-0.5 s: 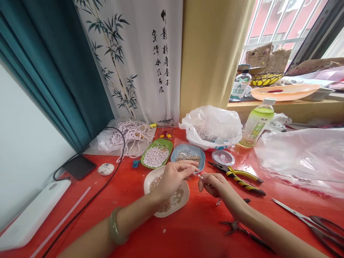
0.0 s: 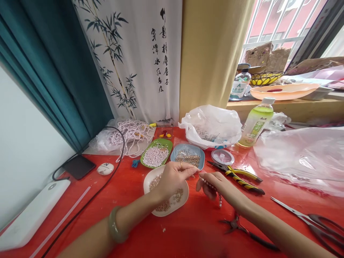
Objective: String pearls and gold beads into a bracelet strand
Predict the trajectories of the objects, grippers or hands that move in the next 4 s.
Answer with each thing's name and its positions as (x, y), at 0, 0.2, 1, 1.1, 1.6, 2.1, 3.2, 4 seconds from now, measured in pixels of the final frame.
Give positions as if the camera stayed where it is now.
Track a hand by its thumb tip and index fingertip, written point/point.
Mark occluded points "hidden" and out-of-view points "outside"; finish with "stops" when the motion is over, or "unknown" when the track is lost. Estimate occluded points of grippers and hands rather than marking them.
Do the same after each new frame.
pearl and gold bead strand: (213, 188) (208, 197) (212, 203) (213, 204) (208, 207) (207, 206) (210, 214) (210, 215)
left hand: (197, 168)/(202, 173) (200, 173)/(204, 178) (190, 170)/(192, 166) (179, 165)/(182, 165) (163, 177)/(167, 179) (160, 172)/(164, 176) (176, 173)/(176, 173) (176, 175)/(173, 173)
right hand: (199, 172)/(200, 192) (201, 165)/(198, 173) (206, 162)/(207, 163) (204, 164)/(205, 169) (193, 169)/(194, 172) (184, 168)/(185, 168) (178, 181)/(181, 187) (179, 183)/(182, 188)

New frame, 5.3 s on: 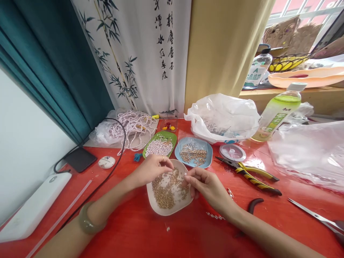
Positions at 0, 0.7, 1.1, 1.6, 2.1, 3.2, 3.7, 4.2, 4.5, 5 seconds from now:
left hand: (173, 169)/(173, 170) (171, 176)/(173, 178) (171, 176)/(172, 178) (183, 171)/(181, 172) (182, 170)/(181, 170) (183, 172)/(184, 166) (162, 165)/(167, 168) (160, 172)/(160, 179) (160, 171)/(160, 176) (174, 169)/(175, 170)
right hand: (185, 175)/(187, 183) (185, 178)/(187, 184) (184, 178)/(187, 185) (184, 180)/(187, 187) (183, 179)/(187, 189) (184, 179)/(187, 187) (183, 179)/(186, 186) stops

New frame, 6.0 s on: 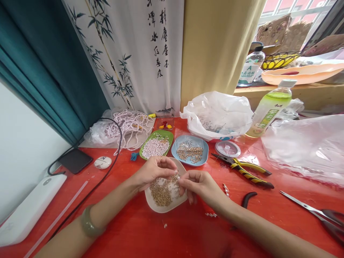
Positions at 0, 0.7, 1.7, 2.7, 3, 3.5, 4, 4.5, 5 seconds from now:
left hand: (177, 174)/(175, 170) (180, 174)/(179, 176) (179, 179)/(178, 181) (179, 174)/(178, 173) (179, 174)/(177, 171) (179, 173)/(177, 171) (180, 176)/(178, 171) (179, 176)/(180, 174) (162, 167)/(166, 167)
right hand: (178, 179)/(181, 187) (178, 178)/(178, 182) (184, 170)/(186, 179) (181, 183)/(184, 190) (180, 182)/(184, 190) (180, 182)/(184, 190) (179, 181)/(183, 189) (179, 180)/(183, 188) (180, 178)/(182, 186)

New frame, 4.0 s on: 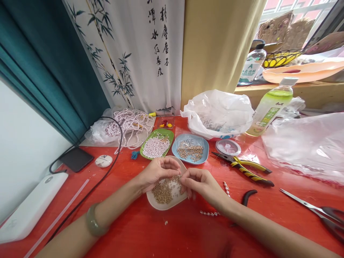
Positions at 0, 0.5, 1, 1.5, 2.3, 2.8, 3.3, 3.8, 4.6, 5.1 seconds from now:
pearl and gold bead strand: (215, 214) (215, 214) (213, 212) (213, 212) (213, 215) (212, 216) (212, 216) (215, 213) (215, 208) (212, 195)
left hand: (180, 174)/(178, 169) (180, 174)/(180, 172) (163, 165)/(167, 166) (155, 174)/(159, 176) (177, 171)/(177, 168) (177, 172)/(179, 170) (178, 175)/(178, 175) (180, 169)/(179, 171) (162, 199)/(169, 197) (163, 195)/(166, 198)
right hand: (180, 179)/(184, 187) (179, 178)/(184, 186) (180, 176)/(182, 184) (181, 173)/(183, 183) (178, 180)/(184, 190) (178, 180)/(184, 190) (178, 179)/(183, 188) (181, 177)/(183, 184) (190, 160)/(192, 165) (197, 145)/(199, 151)

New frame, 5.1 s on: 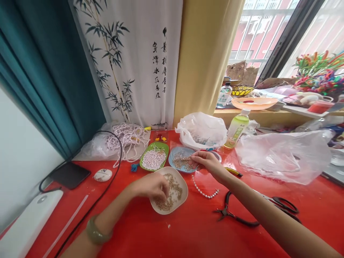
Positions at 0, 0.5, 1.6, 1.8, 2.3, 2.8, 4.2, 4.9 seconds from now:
pearl and gold bead strand: (204, 194) (212, 204) (204, 218) (203, 219) (203, 218) (203, 219) (206, 212) (211, 208)
left hand: (166, 200)/(169, 203) (180, 186)/(177, 184) (179, 188)/(178, 185) (179, 189)/(177, 185) (180, 189)/(178, 186) (180, 189)/(177, 186) (170, 188)/(171, 187) (193, 177)/(191, 179)
right hand: (191, 156)/(192, 161) (199, 173)/(198, 178) (185, 201)/(188, 208) (186, 202)/(189, 208) (187, 200)/(189, 206) (187, 201)/(189, 207) (189, 186)/(188, 189) (193, 183)/(189, 183)

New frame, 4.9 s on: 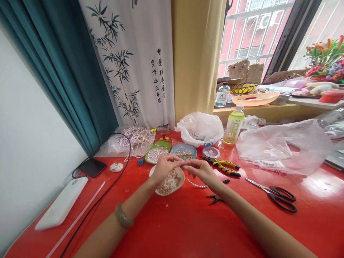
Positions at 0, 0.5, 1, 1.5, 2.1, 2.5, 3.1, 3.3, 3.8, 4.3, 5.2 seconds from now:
pearl and gold bead strand: (198, 186) (192, 181) (189, 170) (182, 159) (183, 159) (182, 159) (184, 160) (177, 153) (178, 151) (176, 152) (177, 156)
left hand: (183, 162)/(182, 164) (184, 155)/(187, 157) (189, 160)/(188, 159) (175, 140)/(173, 141) (176, 141)/(175, 142) (173, 140)/(172, 140) (176, 140)/(175, 142) (170, 138)/(168, 138) (169, 137)/(167, 138) (165, 136)/(164, 137) (168, 138)/(166, 139)
right hand: (184, 167)/(181, 169) (187, 157)/(189, 161) (190, 147)/(189, 150) (189, 164)/(183, 168) (186, 170)/(185, 176) (189, 165)/(183, 171) (188, 164)/(186, 172) (187, 166)/(183, 172) (188, 165)/(186, 173) (190, 167)/(184, 171) (189, 173)/(186, 178)

